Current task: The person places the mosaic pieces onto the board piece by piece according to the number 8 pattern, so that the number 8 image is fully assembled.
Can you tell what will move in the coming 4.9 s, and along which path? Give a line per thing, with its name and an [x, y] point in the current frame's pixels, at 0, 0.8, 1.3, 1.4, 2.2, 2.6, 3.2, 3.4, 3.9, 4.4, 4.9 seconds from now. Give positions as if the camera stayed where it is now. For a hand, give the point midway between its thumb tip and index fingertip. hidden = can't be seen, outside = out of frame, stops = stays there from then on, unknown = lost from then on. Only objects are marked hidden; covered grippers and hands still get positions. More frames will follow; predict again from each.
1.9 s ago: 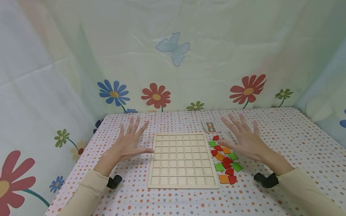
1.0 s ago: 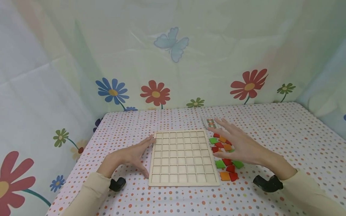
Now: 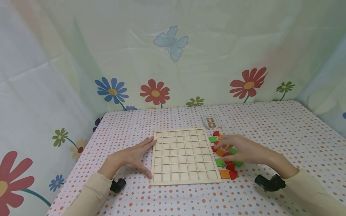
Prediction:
red quarter-circle tile: [228, 163] [226, 160] [226, 160] [225, 160] [225, 160] [226, 160] [216, 151] [213, 150] [208, 148] [199, 138] [189, 135]
right hand: [224, 157] [231, 163] [231, 163] [231, 163] [232, 162] [232, 163] [222, 153] [217, 152] [214, 149] [205, 138] [195, 134]

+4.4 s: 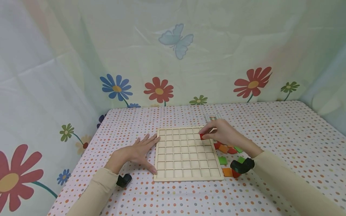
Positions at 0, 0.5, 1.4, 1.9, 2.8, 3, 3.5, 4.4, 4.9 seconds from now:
red quarter-circle tile: [202, 136] [192, 133] [190, 135] stops
right hand: [208, 137] [198, 132] [196, 135] [195, 135] [197, 135] [198, 136] [216, 159] [232, 175] [232, 174]

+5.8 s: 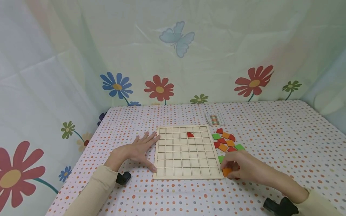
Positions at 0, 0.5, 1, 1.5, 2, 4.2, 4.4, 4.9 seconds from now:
orange square tile: [227, 172] [227, 171] [221, 160] [193, 136] [184, 133] stops
right hand: [231, 175] [231, 174] [225, 161] [200, 136] [189, 132] [189, 134] [189, 134] [204, 142]

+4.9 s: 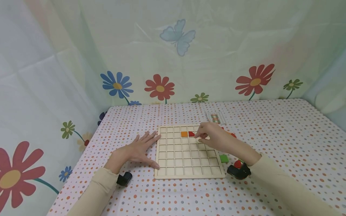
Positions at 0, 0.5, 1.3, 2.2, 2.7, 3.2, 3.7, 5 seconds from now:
red quarter-circle tile: [238, 164] [238, 164] [236, 162] [228, 153] [200, 137] [182, 130] [178, 134] [177, 135]
right hand: [205, 142] [235, 161] [242, 165] [233, 157] [207, 138] [190, 131] [185, 132] [183, 134]

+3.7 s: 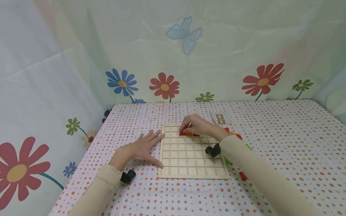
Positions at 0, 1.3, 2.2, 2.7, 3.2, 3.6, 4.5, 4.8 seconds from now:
right hand: [189, 132] [187, 134] [201, 144] [232, 160] [233, 162] stops

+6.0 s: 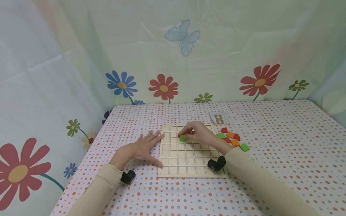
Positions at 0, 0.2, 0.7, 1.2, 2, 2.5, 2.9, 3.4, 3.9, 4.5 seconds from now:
green square tile: [250, 160] [250, 160] [250, 160] [250, 160] [250, 160] [250, 160] [248, 160] [249, 160] [249, 160] [240, 152]
right hand: [189, 137] [187, 138] [187, 139] [186, 139] [191, 138] [226, 150] [251, 160] [254, 161] [254, 160] [244, 153]

